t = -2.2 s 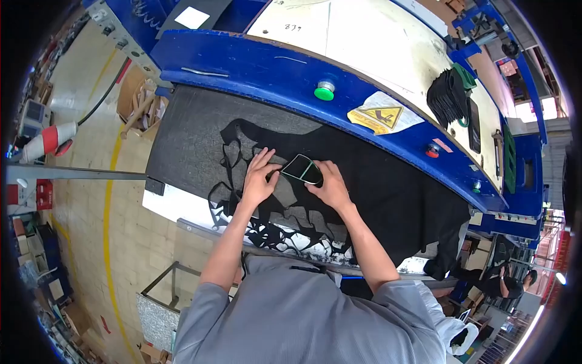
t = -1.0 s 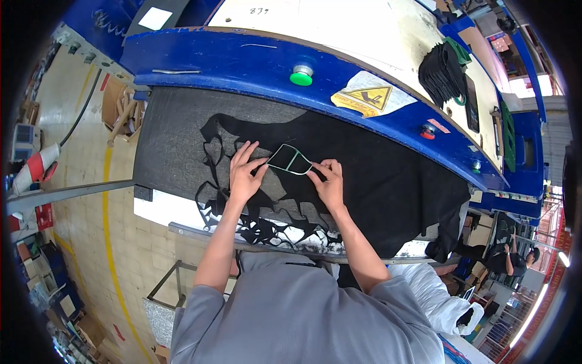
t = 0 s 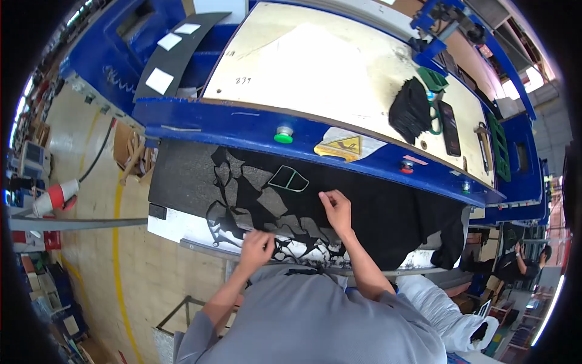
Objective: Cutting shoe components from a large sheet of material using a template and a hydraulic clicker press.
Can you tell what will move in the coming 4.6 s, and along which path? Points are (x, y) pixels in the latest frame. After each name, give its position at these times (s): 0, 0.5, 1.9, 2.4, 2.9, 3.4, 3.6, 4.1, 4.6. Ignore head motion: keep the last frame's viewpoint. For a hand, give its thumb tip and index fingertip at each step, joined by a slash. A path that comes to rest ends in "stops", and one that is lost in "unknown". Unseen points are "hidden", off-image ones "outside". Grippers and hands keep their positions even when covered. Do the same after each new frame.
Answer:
green metal cutting die: (288, 179) (288, 179) (288, 179) (288, 179) (288, 179) (288, 179) (288, 179) (288, 179) (270, 195)
sliding press table with grey cutting board: (293, 207) (313, 193) (290, 184) (292, 186) (298, 183) (302, 178) (301, 179) (292, 190) (295, 207)
black press adjustment knob: (476, 35) (476, 35) (467, 13) (475, 22) (479, 34) stops
left hand: (271, 240)/(271, 239) (282, 215)/(274, 221) (280, 209)/(273, 216) (283, 206)/(277, 212) (288, 205)/(282, 202) (290, 205)/(284, 207) (290, 208)/(284, 211) (283, 234)/(277, 237) (261, 206)/(259, 215)
right hand: (320, 194)/(322, 195) (351, 117)/(360, 131) (442, 7)/(450, 2) (444, 2)/outside (250, 186)/(259, 189) (299, 212)/(303, 211) (303, 223)/(306, 217) (298, 243)/(304, 245) (274, 197)/(281, 178)

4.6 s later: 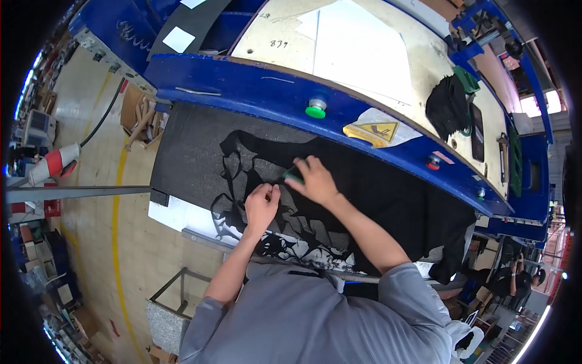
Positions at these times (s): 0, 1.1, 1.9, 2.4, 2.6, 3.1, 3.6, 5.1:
green metal cutting die: (293, 175) (362, 194) (362, 194) (362, 194) (362, 194) (362, 194) (346, 189) (301, 177)
left hand: (276, 187)/(272, 195) (305, 183)/(302, 178) (311, 180)/(306, 174) (307, 185)/(308, 176) (301, 183)/(300, 171) (285, 180)/(288, 167) (279, 181)/(281, 171) (276, 184)/(275, 178)

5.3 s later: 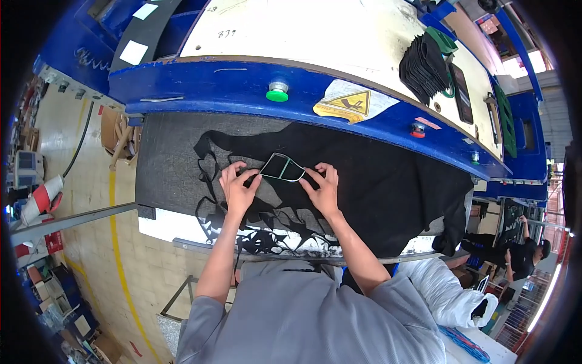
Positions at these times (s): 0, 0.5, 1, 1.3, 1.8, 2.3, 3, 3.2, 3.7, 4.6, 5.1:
right hand: (303, 182)/(306, 170) (302, 178)/(303, 168) (301, 183)/(309, 169) (294, 181)/(301, 167) (302, 178)/(303, 171) (298, 180)/(302, 169) (298, 177)/(303, 165) (308, 172)/(306, 164) (302, 168)/(303, 162) (302, 170)/(304, 165) (307, 171)/(306, 165)

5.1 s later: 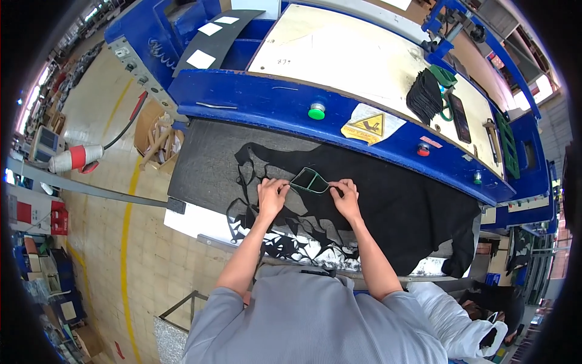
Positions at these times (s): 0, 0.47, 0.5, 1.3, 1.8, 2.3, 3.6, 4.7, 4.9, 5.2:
sliding press table with grey cutting board: (309, 200) (309, 200) (309, 200) (309, 200) (309, 200) (325, 182) (314, 173) (308, 179) (322, 183) (316, 182)
black press adjustment knob: (477, 34) (477, 34) (477, 34) (477, 34) (477, 34) (477, 34) (466, 25) (470, 25) (477, 31) (477, 31)
left hand: (288, 188)/(287, 184) (261, 155)/(260, 153) (245, 142)/(244, 141) (121, 82)/(122, 75) (256, 206)/(254, 206) (283, 191)/(278, 196) (281, 181)/(277, 186) (281, 179)/(278, 182) (282, 177)/(279, 181) (289, 174)/(284, 181)
right hand: (330, 191)/(330, 185) (340, 187)/(338, 185) (340, 187)/(338, 186) (334, 186)/(330, 184) (360, 152)/(361, 148) (466, 51)/(467, 49) (449, 14)/(446, 11) (442, 9)/(448, 6) (389, 80)/(394, 58) (310, 123)/(328, 98)

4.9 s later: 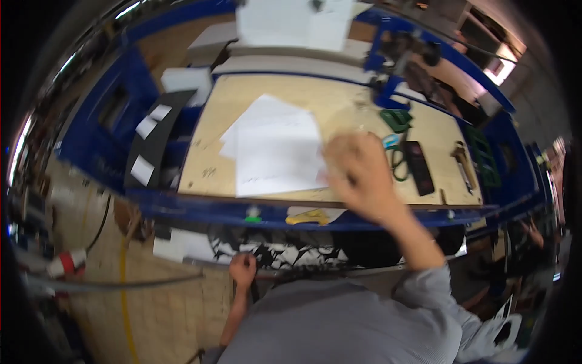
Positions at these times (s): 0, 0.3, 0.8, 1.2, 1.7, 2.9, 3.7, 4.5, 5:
green metal cutting die: hidden hidden hidden hidden hidden (262, 259) (270, 260) (270, 264) (280, 254)
wooden-handled hammer: (465, 165) (465, 165) (465, 165) (465, 165) (465, 165) (465, 165) (465, 165) (468, 157) (330, 326)
sliding press table with grey cutting board: (296, 248) (289, 247) (302, 244) (306, 246) (297, 247) (292, 273) stops
left hand: (252, 254)/(250, 258) (258, 252)/(254, 259) (276, 265)/(274, 264) (278, 264)/(273, 264) (282, 284)/(277, 285) (261, 260)/(256, 262) (257, 257)/(247, 260) (259, 263)/(247, 264) (264, 254)/(257, 256)
right hand: (321, 174)/(323, 146) (258, 219)/(268, 194) (260, 221)/(268, 194) (270, 225)/(273, 197) (296, 269)/(296, 264) (263, 269)/(265, 249) (451, 179)/(447, 179) (469, 168)/(472, 165) (311, 314)/(317, 316)

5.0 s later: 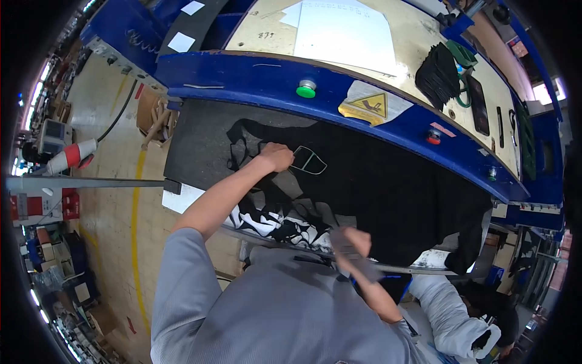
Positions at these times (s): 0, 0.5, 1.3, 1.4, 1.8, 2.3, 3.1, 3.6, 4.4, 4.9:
green metal cutting die: (309, 161) (306, 163) (326, 158) (313, 161) (319, 186) (357, 189) hidden hidden (358, 199) (358, 199)
wooden-handled hammer: (353, 255) (310, 233) (309, 247) (311, 245) (330, 245) (351, 245) stops
cut black shoe piece: hidden hidden hidden hidden (320, 188) (314, 167) (312, 191) (333, 205) (414, 68) (418, 66)
left hand: (289, 160)/(281, 162) (282, 165)/(282, 165) (309, 163)/(295, 165) (300, 167)/(287, 170) (302, 188)/(290, 195) (309, 169)/(308, 162) (312, 211)/(318, 172) (326, 218)/(327, 218) (415, 58)/(406, 77) (309, 167)/(306, 175)
right hand: (335, 235)/(342, 238) (314, 247)/(318, 244) (311, 249)/(318, 245) (321, 251)/(326, 243) (331, 230)/(342, 203) (352, 202)/(369, 180) (339, 179)/(330, 193) (348, 199)/(351, 201) (417, 42)/(419, 45) (394, 161)/(396, 150)

